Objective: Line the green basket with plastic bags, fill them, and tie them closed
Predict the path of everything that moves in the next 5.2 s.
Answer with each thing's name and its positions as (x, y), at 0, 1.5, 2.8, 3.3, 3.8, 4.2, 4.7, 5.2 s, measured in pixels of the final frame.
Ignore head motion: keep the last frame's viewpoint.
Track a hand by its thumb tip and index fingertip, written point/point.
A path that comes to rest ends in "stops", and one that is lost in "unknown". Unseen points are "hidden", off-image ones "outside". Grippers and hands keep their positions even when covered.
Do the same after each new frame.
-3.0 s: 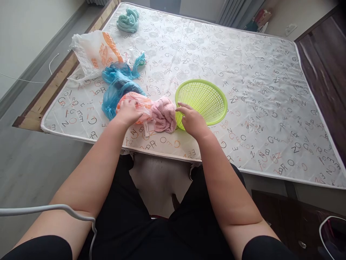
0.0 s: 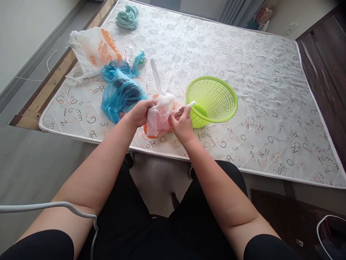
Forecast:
white and orange plastic bag: (161, 116) (160, 119) (164, 118) (162, 125) stops
left hand: (158, 106)/(157, 107) (161, 108)/(159, 108) (164, 111)/(166, 97) (167, 114)/(170, 110) (164, 113)/(165, 113) (165, 112)/(165, 113) (161, 109)/(162, 109) (162, 110)/(163, 111)
right hand: (171, 115)/(177, 106) (169, 119)/(168, 119) (173, 114)/(173, 113) (172, 113)/(171, 113) (171, 114)/(172, 111) (170, 113)/(171, 114) (171, 114)/(172, 109) (171, 114)/(167, 112)

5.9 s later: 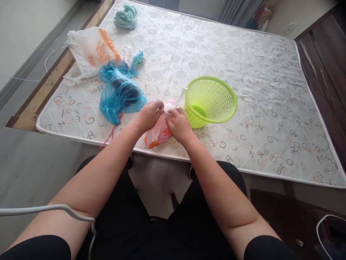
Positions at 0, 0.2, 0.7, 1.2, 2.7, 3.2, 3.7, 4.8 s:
white and orange plastic bag: (159, 129) (159, 128) (157, 128) (156, 128) (162, 132) (165, 126) (166, 117) (169, 125)
left hand: (160, 110)/(162, 111) (159, 110)/(161, 110) (158, 108)/(160, 107) (158, 108)/(160, 108) (162, 118)/(161, 118) (166, 124)/(162, 128) (158, 115)/(159, 115) (166, 119)/(160, 124)
right hand: (167, 117)/(165, 113) (167, 118)/(166, 117) (166, 118)/(164, 115) (165, 120)/(164, 121) (171, 118)/(168, 121) (172, 117)/(169, 117) (172, 117)/(171, 118) (173, 113)/(173, 113)

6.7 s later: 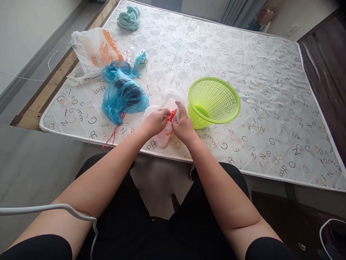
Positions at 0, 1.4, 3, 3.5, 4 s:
white and orange plastic bag: (164, 112) (158, 115) (211, 78) (181, 79) (162, 106)
red cloth: (172, 116) (125, 80) hidden hidden hidden
left hand: (169, 118)/(171, 117) (107, 69)/(120, 75) unknown
right hand: (175, 120)/(174, 102) (176, 120)/(177, 119) (233, 85)/(223, 65) (200, 90)/(196, 79) (174, 114)/(175, 106)

